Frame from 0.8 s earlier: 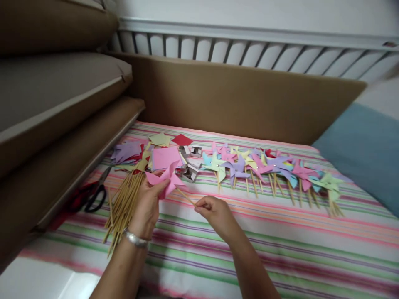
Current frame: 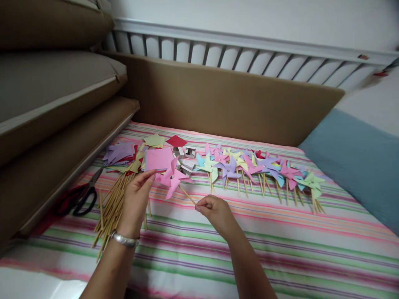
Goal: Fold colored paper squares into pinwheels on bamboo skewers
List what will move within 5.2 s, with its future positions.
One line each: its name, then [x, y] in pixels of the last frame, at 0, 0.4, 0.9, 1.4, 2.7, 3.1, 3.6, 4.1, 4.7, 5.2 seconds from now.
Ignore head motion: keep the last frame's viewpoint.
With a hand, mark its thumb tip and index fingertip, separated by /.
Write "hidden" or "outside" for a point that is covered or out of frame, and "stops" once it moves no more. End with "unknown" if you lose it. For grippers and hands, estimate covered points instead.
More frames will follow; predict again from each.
pink paper pinwheel: [173, 178] [180, 170] [223, 155] [243, 163] stops
purple paper pinwheel: [228, 169] [228, 169] [228, 169] [228, 169] [229, 169] [223, 160] stops
pale green paper pinwheel: [209, 166] [209, 166] [209, 166] [209, 166] [209, 166] [209, 166] [209, 166] [208, 166] [209, 162] [207, 158]
left hand: [156, 175]/[157, 170] [173, 185]/[173, 183] [186, 192]/[187, 187] [192, 194]/[191, 189] [181, 196]/[182, 191] [177, 192]/[178, 187] [173, 192]/[176, 186] [164, 191]/[168, 185] [162, 191]/[166, 185] [165, 191]/[169, 186]
right hand: [197, 206]/[197, 210] [198, 202]/[199, 205] [229, 189]/[227, 192] [246, 191]/[242, 193] [226, 187]/[225, 187] [222, 179]/[220, 181] [222, 180]/[222, 182] [211, 183]/[214, 186] [210, 179]/[211, 180] [208, 174]/[211, 176]

